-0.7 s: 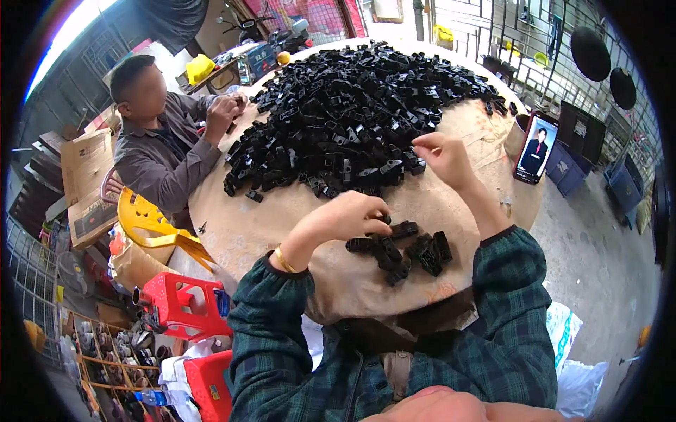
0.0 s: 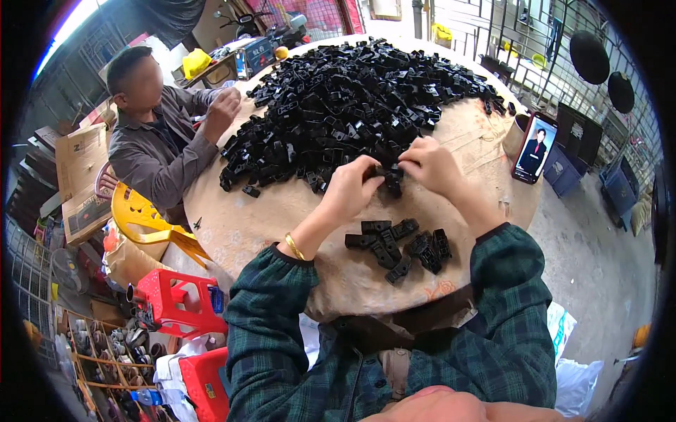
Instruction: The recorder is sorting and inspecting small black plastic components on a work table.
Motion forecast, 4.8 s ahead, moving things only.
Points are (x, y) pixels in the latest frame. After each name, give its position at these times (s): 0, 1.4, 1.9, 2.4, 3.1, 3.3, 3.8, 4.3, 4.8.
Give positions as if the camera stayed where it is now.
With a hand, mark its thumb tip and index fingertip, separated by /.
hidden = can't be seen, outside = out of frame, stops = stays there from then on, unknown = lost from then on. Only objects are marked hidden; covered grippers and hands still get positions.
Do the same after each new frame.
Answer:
small black plastic component: (374, 172) (381, 155) (383, 182) (386, 229) stops
small black plastic component: hidden hidden hidden (392, 187) (385, 169) (388, 158) (387, 158) (388, 159) (377, 172)
left hand: (378, 181)/(378, 170) (379, 165)/(376, 147) (385, 193)/(385, 175) (392, 195)/(400, 177) (389, 179)/(384, 161) (386, 172)/(382, 161) (388, 171)/(382, 158) (388, 172)/(383, 154) (381, 183)/(381, 171)
right hand: (406, 161)/(406, 157) (392, 171)/(389, 149) (412, 150)/(408, 144) (429, 138)/(433, 141) (403, 170)/(401, 152) (398, 174)/(396, 157) (402, 168)/(397, 157) (400, 172)/(401, 150) (435, 123)/(428, 115)

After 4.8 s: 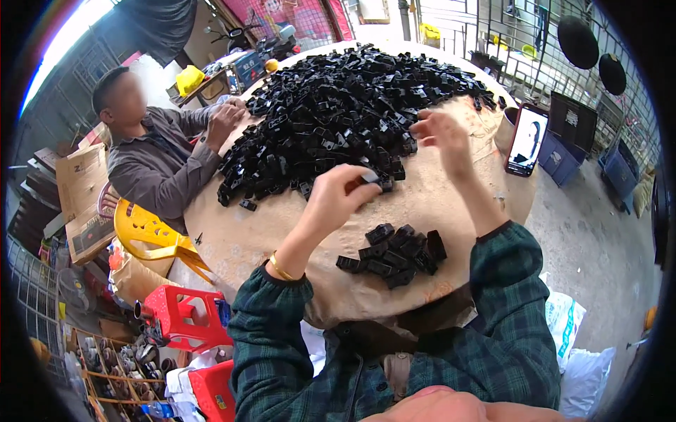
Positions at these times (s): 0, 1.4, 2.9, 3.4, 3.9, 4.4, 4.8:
small black plastic component: hidden (376, 162) (404, 219) stops
small black plastic component: hidden hidden hidden (364, 183) (367, 166) stops
left hand: (373, 189)/(373, 177) (378, 173)/(374, 156) (357, 204)/(366, 191) (364, 192)/(364, 182) (372, 179)/(364, 165) (372, 177)/(369, 164) (377, 174)/(372, 160)
right hand: (424, 125)/(417, 117) (394, 172)/(385, 151) (417, 137)/(420, 124) (391, 172)/(382, 144) (382, 181)/(376, 158) (389, 177)/(381, 157) (388, 177)/(383, 162)

